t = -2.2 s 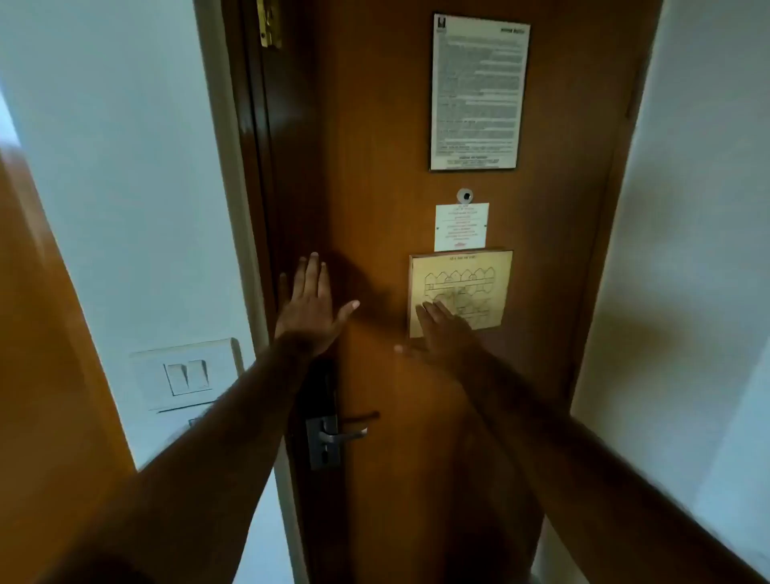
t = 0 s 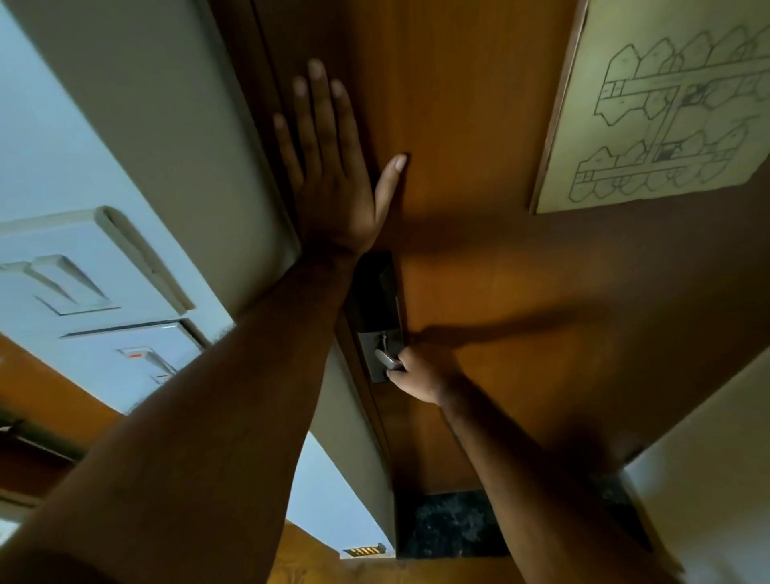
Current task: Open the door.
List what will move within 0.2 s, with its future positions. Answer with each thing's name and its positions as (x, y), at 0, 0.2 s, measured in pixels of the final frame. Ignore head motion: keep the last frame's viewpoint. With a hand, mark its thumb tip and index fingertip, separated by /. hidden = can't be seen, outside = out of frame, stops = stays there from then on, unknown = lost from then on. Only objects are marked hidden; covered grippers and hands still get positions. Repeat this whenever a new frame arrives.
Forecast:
left hand: (390, 140)/(313, 91) (401, 157)/(323, 102)
right hand: (390, 369)/(406, 378) (396, 385)/(411, 393)

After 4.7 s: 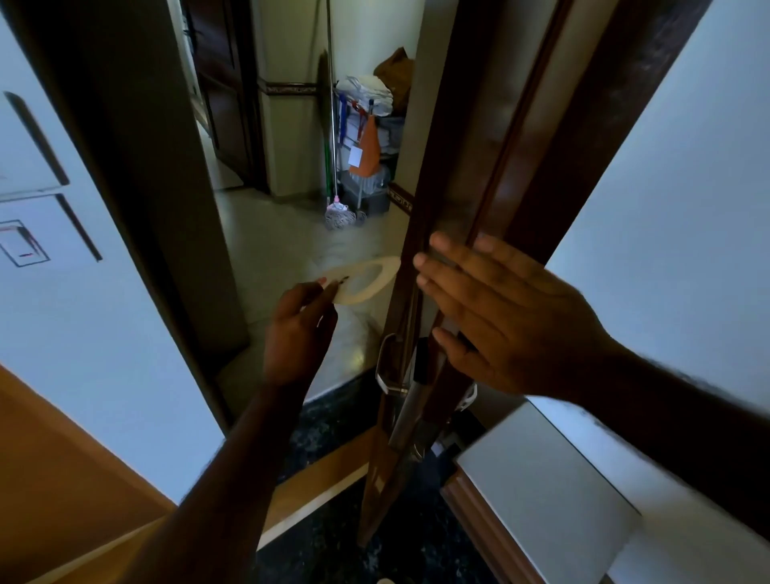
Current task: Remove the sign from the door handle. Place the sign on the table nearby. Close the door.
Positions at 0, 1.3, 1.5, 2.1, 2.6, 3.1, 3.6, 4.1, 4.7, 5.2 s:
brown wooden door: (469, 235) (497, 199) (497, 199) (497, 199) (497, 199) (497, 199) (497, 199) (497, 199) (531, 240) (498, 241)
white do-not-disturb sign: (356, 282) (708, 353) outside (654, 439) (561, 487) (546, 497) (559, 502) (559, 502) (559, 502) hidden
left hand: (323, 309)/(326, 282) (597, 306)/(618, 257) (695, 341)/(703, 309) (584, 400)/(575, 393) (518, 458)/(513, 454) (507, 465)/(499, 460) (609, 421)/(590, 382) (683, 317)/(656, 255) (620, 227)/(593, 119) (570, 231)/(541, 123)
right hand: (435, 319)/(430, 261) outside/(747, 392) outside (714, 488)/(711, 486) (595, 522)/(598, 524) (585, 532)/(594, 535) (624, 450)/(649, 429) (680, 349)/(711, 307) (549, 357)/(567, 288) (446, 409)/(441, 343)

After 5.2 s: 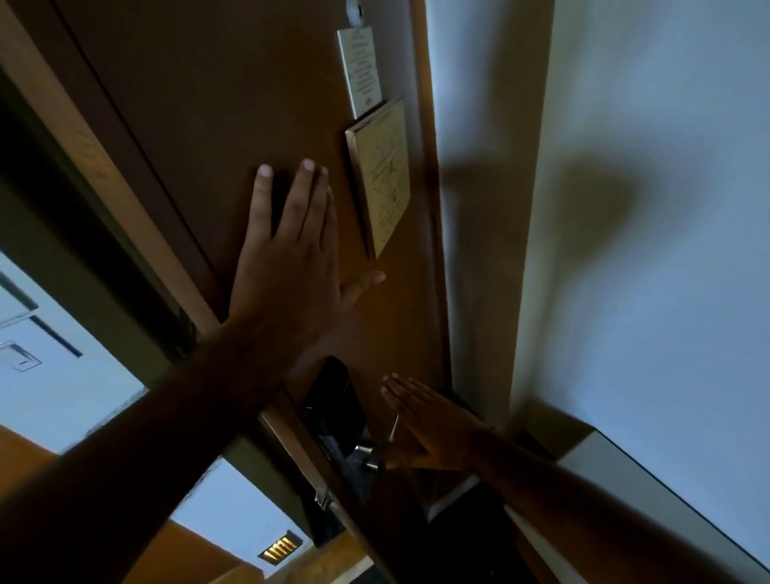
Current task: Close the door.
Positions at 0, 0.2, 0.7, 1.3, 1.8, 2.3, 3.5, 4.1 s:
brown wooden door: (349, 283) (336, 280) (293, 275) (264, 254) (256, 244) (254, 238) (257, 233) (250, 220)
left hand: (388, 264)/(323, 169) (350, 265)/(294, 175) (229, 258)/(179, 184) (176, 221)/(121, 175) (176, 208)/(122, 171) (177, 200)/(123, 168) stops
right hand: (390, 458)/(387, 385) (359, 444)/(362, 386) (271, 410)/(295, 372) (221, 368)/(259, 352) (210, 349)/(251, 344) (207, 341)/(246, 338) (207, 336)/(241, 321) (245, 249)/(263, 212)

